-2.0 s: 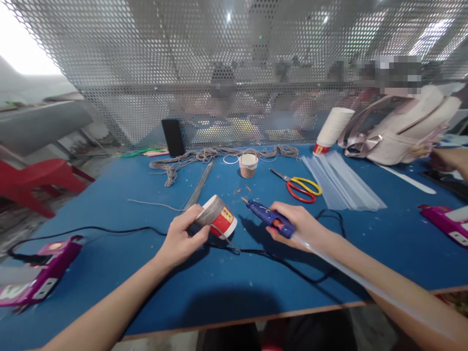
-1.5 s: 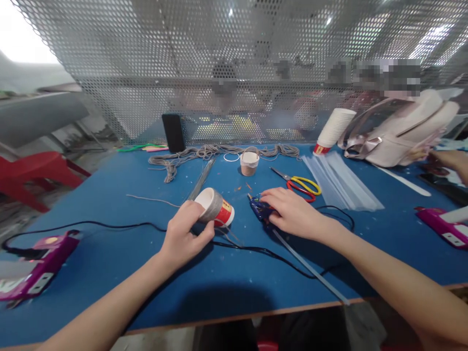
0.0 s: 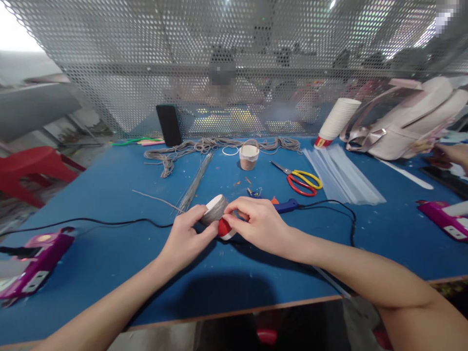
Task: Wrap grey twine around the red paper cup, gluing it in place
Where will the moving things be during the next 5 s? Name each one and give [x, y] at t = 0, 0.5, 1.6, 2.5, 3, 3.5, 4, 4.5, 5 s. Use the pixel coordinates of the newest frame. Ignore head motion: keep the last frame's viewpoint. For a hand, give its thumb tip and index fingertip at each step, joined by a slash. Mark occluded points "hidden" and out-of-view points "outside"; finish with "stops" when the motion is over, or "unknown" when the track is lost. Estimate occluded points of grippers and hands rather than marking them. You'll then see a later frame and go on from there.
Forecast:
red paper cup partly wrapped in twine: [219, 216] [219, 218] [219, 218] [221, 221] [221, 221] [222, 223] [220, 215] [221, 204] [216, 201]
strand of grey twine: [225, 216] [226, 216] [229, 213] [230, 210] [231, 209] [230, 208] [169, 206] [167, 206] [212, 228]
left hand: [216, 221]/[212, 228] [215, 221]/[211, 229] [213, 223]/[210, 230] [212, 223]/[208, 229] [209, 223]/[208, 230] [204, 215]/[211, 225] [200, 216]/[210, 220] [214, 217]/[215, 207] [210, 214]/[210, 209]
right hand: [228, 216]/[227, 221] [229, 217]/[230, 222] [231, 215]/[232, 220] [232, 213]/[234, 217] [233, 212]/[234, 216] [230, 209]/[234, 212] [219, 244]/[219, 201] [222, 222]/[224, 189] [229, 225]/[225, 202]

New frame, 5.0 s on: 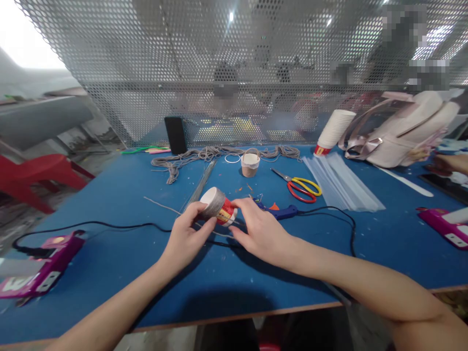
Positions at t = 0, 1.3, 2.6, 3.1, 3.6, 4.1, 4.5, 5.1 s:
red paper cup partly wrapped in twine: [219, 207] [221, 204] [228, 200] [225, 202] stops
blue hot glue gun: [271, 213] [266, 200] [268, 213] [263, 221] [259, 223] stops
strand of grey twine: [215, 232] [200, 254] [206, 249] stops
left hand: [214, 218]/[213, 214] [218, 214]/[213, 211] [227, 206]/[222, 204] [224, 209]/[220, 208] [226, 212]/[223, 210] stops
right hand: [231, 229]/[228, 208] [261, 215]/[258, 214] [263, 223]/[261, 222] [259, 232]/[262, 233] [253, 231]/[260, 236] stops

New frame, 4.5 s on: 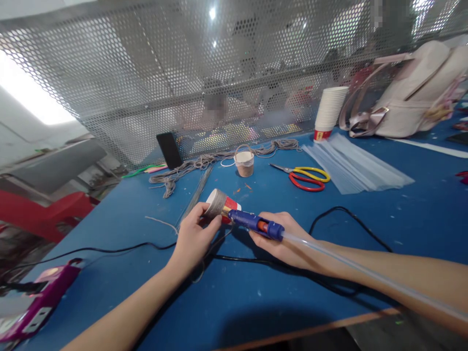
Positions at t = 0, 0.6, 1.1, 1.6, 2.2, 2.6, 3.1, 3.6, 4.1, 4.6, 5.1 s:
blue hot glue gun: [257, 223] [258, 224] [259, 225] [261, 224] [262, 226] [263, 221] [265, 218] [267, 216] [267, 214] [267, 217] [266, 208]
left hand: [222, 216]/[219, 216] [223, 216]/[220, 216] [222, 218]/[220, 218] [220, 220]/[218, 221] [220, 221]/[218, 220] [220, 223]/[219, 222] [216, 226]/[220, 219] [214, 226]/[218, 219] [213, 226]/[219, 219] [213, 227]/[218, 220] [207, 217]/[204, 214]
right hand: [253, 235]/[264, 239] [255, 235]/[264, 239] [256, 235]/[266, 239] [257, 235]/[267, 240] [258, 236]/[268, 241] [258, 232]/[269, 239] [260, 230]/[273, 235] [261, 229]/[274, 235] [260, 228]/[277, 235] [260, 230]/[273, 234] [283, 214]/[274, 210]

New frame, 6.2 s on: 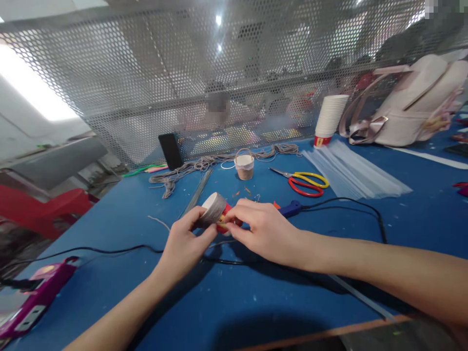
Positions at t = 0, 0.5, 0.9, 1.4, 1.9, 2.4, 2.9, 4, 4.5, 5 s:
red paper cup partly wrapped in twine: [217, 212] [226, 228] [225, 228] [224, 230] [223, 232] stops
left hand: [215, 225]/[216, 225] [220, 233]/[225, 227] [222, 233]/[223, 231] [223, 228]/[217, 235] [221, 228]/[213, 237] [221, 227]/[211, 237] [222, 228]/[211, 238] [218, 225]/[207, 236] [216, 228]/[207, 237] [211, 228]/[220, 219]
right hand: [229, 224]/[228, 228] [231, 216]/[231, 222] [233, 219]/[234, 225] [232, 220]/[233, 226] [232, 223]/[234, 227] [231, 223]/[236, 228] [230, 225]/[236, 229] [231, 223]/[237, 228] [228, 224]/[229, 207] [229, 229]/[224, 217]

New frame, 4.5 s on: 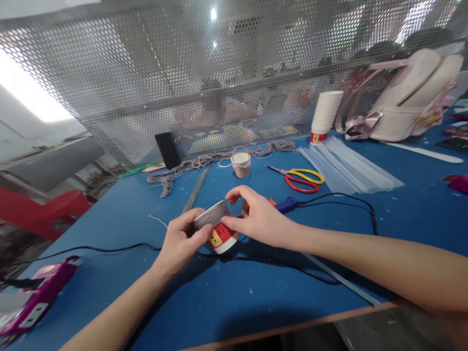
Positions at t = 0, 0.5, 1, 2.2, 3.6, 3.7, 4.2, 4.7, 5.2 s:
red paper cup partly wrapped in twine: [217, 227] [219, 231] [221, 227] [222, 225] [218, 218] [218, 218] [211, 211] stops
blue hot glue gun: [279, 206] [279, 206] [279, 206] [279, 206] [279, 206] [279, 206] [279, 206] [260, 213] [267, 199]
strand of grey twine: [222, 219] [222, 224] [222, 225] [226, 220] [225, 219] [224, 219] [219, 233] [220, 239] [221, 238]
left hand: [212, 226]/[204, 234] [208, 225]/[217, 217] [216, 227]/[220, 212] [217, 224]/[216, 215] [221, 225]/[214, 229] [221, 225]/[213, 230] [211, 219]/[206, 224] [208, 213]/[203, 214] [210, 210]/[205, 213]
right hand: [224, 221]/[225, 205] [225, 226]/[220, 214] [225, 225]/[218, 217] [230, 219]/[230, 224] [228, 221]/[233, 227] [229, 220]/[232, 226] [224, 240]/[226, 243] [285, 214]/[267, 214] [277, 209]/[265, 202]

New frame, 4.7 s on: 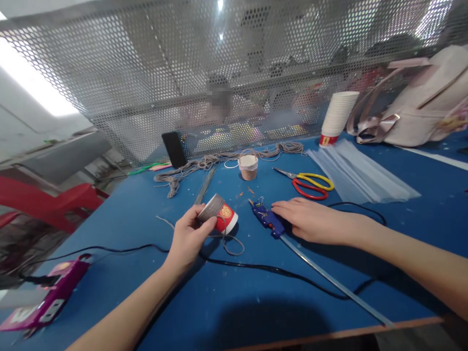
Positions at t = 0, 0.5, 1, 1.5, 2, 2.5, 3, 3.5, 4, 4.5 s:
red paper cup partly wrapped in twine: [219, 214] [218, 213] [218, 212] [217, 205] [220, 208] [225, 211] [228, 212] stops
blue hot glue gun: [268, 218] [276, 205] [260, 207] [268, 226] [263, 231] [263, 236] [262, 234] [263, 237] [263, 235] [262, 241]
left hand: [216, 217]/[211, 218] [218, 215]/[213, 218] [220, 219]/[211, 222] [217, 220]/[213, 219] [220, 220]/[214, 217] [223, 223]/[218, 220] [228, 225]/[223, 222] stops
right hand: [293, 220]/[274, 219] [285, 216]/[273, 208] [259, 228]/[254, 224] [264, 239]/[261, 236] [263, 244]/[259, 239] [260, 250]/[264, 247] [258, 246]/[267, 249] [258, 247]/[269, 251] [260, 246]/[272, 250] [260, 252]/[271, 255]

